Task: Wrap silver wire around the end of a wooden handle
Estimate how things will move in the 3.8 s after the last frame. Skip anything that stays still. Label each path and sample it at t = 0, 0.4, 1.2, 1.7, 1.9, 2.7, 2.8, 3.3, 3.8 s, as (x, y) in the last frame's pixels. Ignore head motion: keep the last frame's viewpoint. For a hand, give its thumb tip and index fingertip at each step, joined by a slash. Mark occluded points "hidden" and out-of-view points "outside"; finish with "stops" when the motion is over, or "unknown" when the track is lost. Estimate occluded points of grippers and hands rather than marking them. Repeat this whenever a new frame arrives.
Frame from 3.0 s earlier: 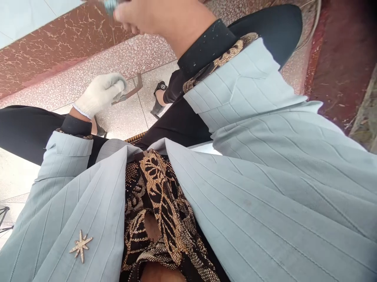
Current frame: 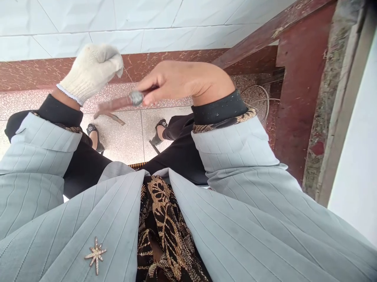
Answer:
brown wooden handle: (139, 96) (149, 84) (154, 81) (172, 52) (158, 61) (156, 77) (153, 93) (148, 93) (150, 107)
silver wire: (136, 97) (145, 85) (150, 82) (162, 31) (153, 60) (152, 78) (149, 94) (144, 95) (147, 108)
curved wooden stick: (111, 115) (107, 111) (116, 108) (116, 119) stops
left hand: (117, 68)/(115, 77) (128, 90)/(126, 96) (133, 88)/(131, 95) (130, 90)/(127, 97) unknown
right hand: (141, 106)/(142, 107) (143, 94)/(155, 92) (148, 92)/(153, 93) (150, 60)/(160, 65) (151, 78)/(161, 75) (156, 89)/(163, 83) (155, 102)/(160, 97) (147, 104)/(151, 105) (156, 108)/(161, 110)

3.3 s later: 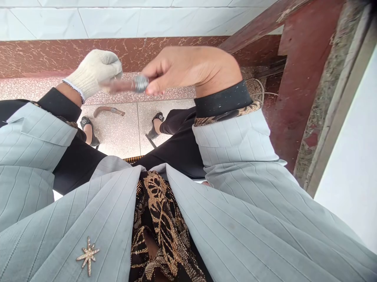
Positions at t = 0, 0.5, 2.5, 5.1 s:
brown wooden handle: (144, 81) (146, 98) (187, 49) (185, 46)
silver wire: (140, 83) (143, 99) (145, 57) (148, 50)
left hand: (127, 77)/(118, 79) (126, 85)/(123, 91) (135, 94)/(134, 99) (129, 64)/(137, 68)
right hand: (143, 94)/(147, 95) (153, 99)/(157, 101) (175, 17)/(161, 27) (159, 2)/(169, 17)

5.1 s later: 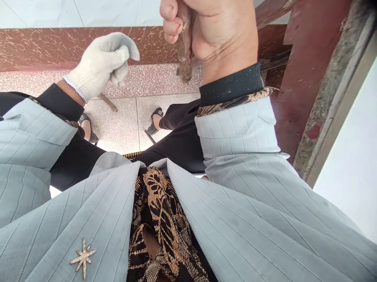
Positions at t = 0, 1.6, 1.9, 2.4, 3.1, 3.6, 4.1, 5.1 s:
brown wooden handle: (184, 35) (151, 71) (160, 13) (144, 89) (143, 98) (170, 7) (148, 85) (144, 41)
silver wire: (145, 41) (147, 73) (157, 4) (142, 92) (141, 99) outside (145, 86) (139, 41)
curved wooden stick: (108, 102) (113, 101) (91, 76) (102, 97) (115, 120) (114, 112) (115, 105) (119, 105)
left hand: (125, 57)/(134, 61) (126, 76)/(127, 77) (135, 95)/(134, 92) (112, 61)/(116, 64) (126, 73)/(119, 81) (143, 85)/(130, 96) (129, 43)/(112, 60) (136, 60)/(120, 74)
right hand: outside/(167, 2) (150, 83)/(144, 83) (154, 29)/(153, 44) (144, 101)/(147, 99) (149, 102)/(154, 103) (157, 19)/(166, 26) (141, 94)/(155, 94) (129, 59)/(142, 62)

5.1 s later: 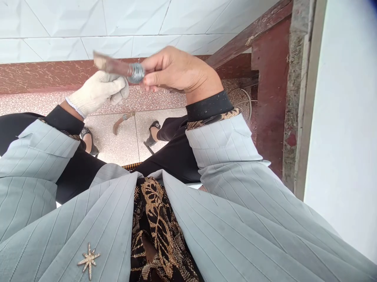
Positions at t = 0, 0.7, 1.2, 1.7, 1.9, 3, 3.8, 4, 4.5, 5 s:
brown wooden handle: (139, 74) (144, 67) (147, 72) (150, 52) (164, 52) hidden (143, 104) (144, 89) (156, 56) (151, 69)
silver wire: (135, 73) (139, 65) (142, 72) (146, 45) (155, 23) (144, 106) (140, 105) (140, 89) (152, 54) (149, 67)
curved wooden stick: (120, 121) (111, 117) (131, 120) (121, 117) (116, 124) (114, 123) (108, 120) (106, 122) (130, 120) (115, 118)
left hand: (133, 86)/(120, 96) (128, 87)/(119, 95) (127, 100)/(127, 107) (144, 93)/(144, 99) (142, 106)/(142, 110) (120, 88)/(121, 93) (121, 92)/(119, 98) (126, 94)/(121, 100) (134, 96)/(130, 107) (135, 75)/(121, 90)
right hand: (127, 86)/(139, 87) (130, 86)/(139, 86) (146, 81)/(153, 81) (133, 55)/(143, 68) (141, 33)/(149, 47) unknown

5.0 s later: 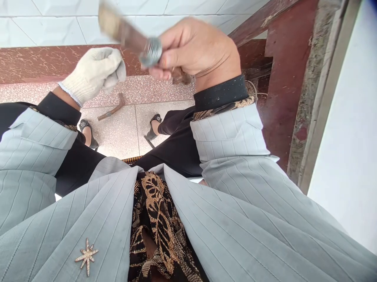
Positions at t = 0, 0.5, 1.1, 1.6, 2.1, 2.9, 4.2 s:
brown wooden handle: (153, 54) (150, 67) (158, 33) (147, 94) (156, 56) (140, 67) (132, 104)
silver wire: (151, 52) (146, 68) (154, 28) (145, 96) (151, 57) (137, 65) (130, 106)
curved wooden stick: (114, 110) (114, 103) (121, 108) (110, 116) (125, 110) (112, 102) (118, 111)
left hand: (135, 61)/(121, 78) (123, 71)/(122, 83) (135, 85)/(128, 96) (129, 79)/(121, 93) (131, 88)/(127, 101) (128, 114)/(124, 119) (114, 93)/(112, 94)
right hand: (141, 67)/(140, 76) (149, 77)/(152, 81) (153, 42)/(155, 51) (147, 97)/(150, 102) (156, 65)/(156, 72) (133, 74)/(141, 80) (132, 110)/(133, 109)

